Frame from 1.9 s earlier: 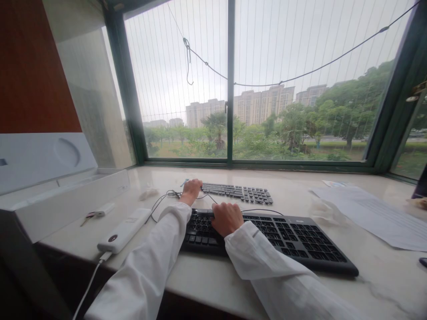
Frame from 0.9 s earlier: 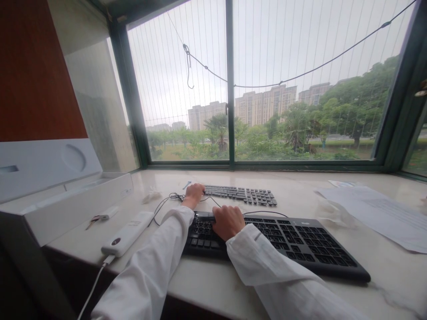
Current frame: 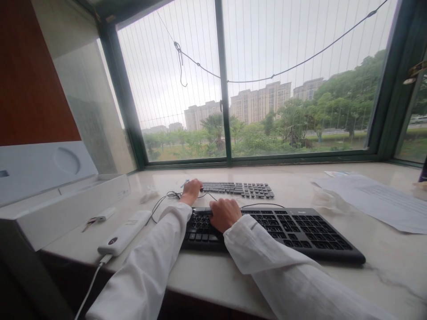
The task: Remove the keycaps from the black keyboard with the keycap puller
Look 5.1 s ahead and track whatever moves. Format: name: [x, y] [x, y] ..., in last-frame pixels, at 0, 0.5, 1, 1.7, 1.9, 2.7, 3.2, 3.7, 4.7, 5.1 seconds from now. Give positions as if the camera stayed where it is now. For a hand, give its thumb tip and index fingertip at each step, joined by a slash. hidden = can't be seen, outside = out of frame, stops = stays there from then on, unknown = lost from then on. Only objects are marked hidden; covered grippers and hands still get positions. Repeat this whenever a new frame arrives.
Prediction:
dark grey keycap puller: [205, 213] [204, 213] [204, 213] [204, 214] [203, 213] [204, 214] [204, 215] [204, 214] [207, 201] [215, 197]
left hand: [201, 187]/[202, 189] [200, 187]/[201, 189] [200, 188]/[202, 189] [201, 188]/[201, 188] [200, 188]/[201, 189] [202, 188]/[202, 189] [202, 189]/[202, 190] [202, 189]/[201, 190] [202, 180]/[197, 180] [212, 190]/[208, 189]
right hand: [215, 213]/[215, 213] [214, 213]/[215, 212] [213, 212]/[215, 212] [213, 213]/[214, 212] [214, 213]/[214, 212] [214, 214]/[214, 212] [214, 214]/[214, 212] [214, 214]/[214, 212] [217, 202]/[218, 203] [224, 202]/[224, 199]

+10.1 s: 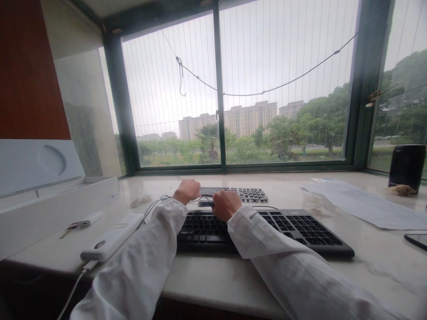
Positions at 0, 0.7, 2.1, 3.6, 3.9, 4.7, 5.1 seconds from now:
dark grey keycap puller: [207, 204] [207, 205] [206, 206] [208, 191] [205, 192] [197, 197] [203, 196]
left hand: [201, 195]/[197, 194] [201, 196]/[196, 194] [202, 196]/[197, 194] [187, 226]/[188, 222] [189, 238]/[191, 227] stops
right hand: [215, 205]/[217, 204] [215, 205]/[217, 204] [215, 207]/[216, 205] [207, 193]/[208, 202] unknown

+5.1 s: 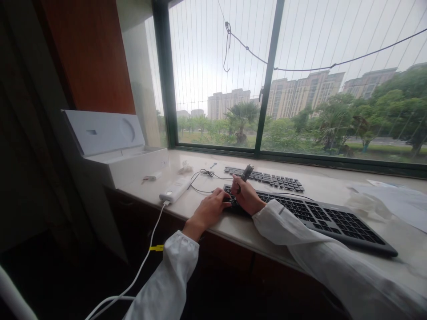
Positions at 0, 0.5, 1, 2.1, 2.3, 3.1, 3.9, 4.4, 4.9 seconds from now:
dark grey keycap puller: [246, 174] [236, 176] [226, 178] [221, 182] [221, 181] [217, 182] [233, 171] [227, 177] [226, 180]
left hand: [230, 204]/[231, 198] [221, 197]/[227, 197] [222, 200]/[229, 197] [221, 201]/[227, 196] [222, 201]/[226, 196] [223, 198]/[226, 198] [229, 198]/[231, 195] [221, 188]/[224, 184] [217, 189]/[223, 184]

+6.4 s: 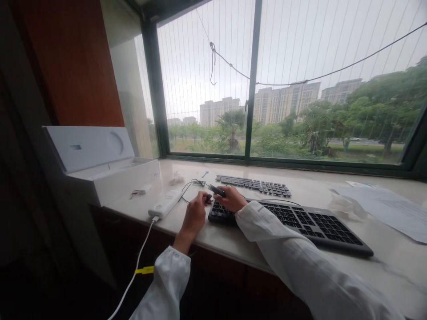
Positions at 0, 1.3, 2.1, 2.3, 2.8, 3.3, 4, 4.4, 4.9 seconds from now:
dark grey keycap puller: [217, 191] [222, 191] [220, 195] [220, 197] [222, 198] [220, 202] [220, 205] stops
left hand: [204, 199]/[210, 197] [211, 204]/[212, 205] [213, 208]/[214, 209] [213, 208]/[214, 210] [211, 207]/[212, 209] stops
right hand: [216, 196]/[216, 199] [216, 198]/[221, 207] [217, 207]/[225, 212] [217, 209]/[224, 213] [220, 209]/[222, 211] [219, 209]/[226, 213] [225, 206]/[225, 207] stops

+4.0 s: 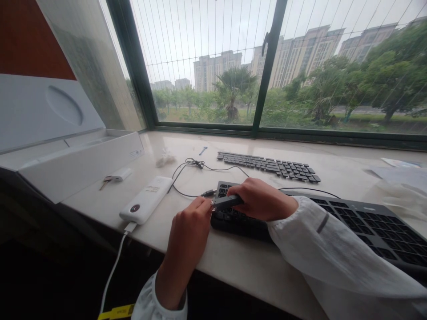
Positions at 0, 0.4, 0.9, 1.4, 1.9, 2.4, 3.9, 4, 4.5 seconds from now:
dark grey keycap puller: [227, 202] [228, 202] [227, 202] [228, 203] [227, 202] [229, 201] [225, 193] stops

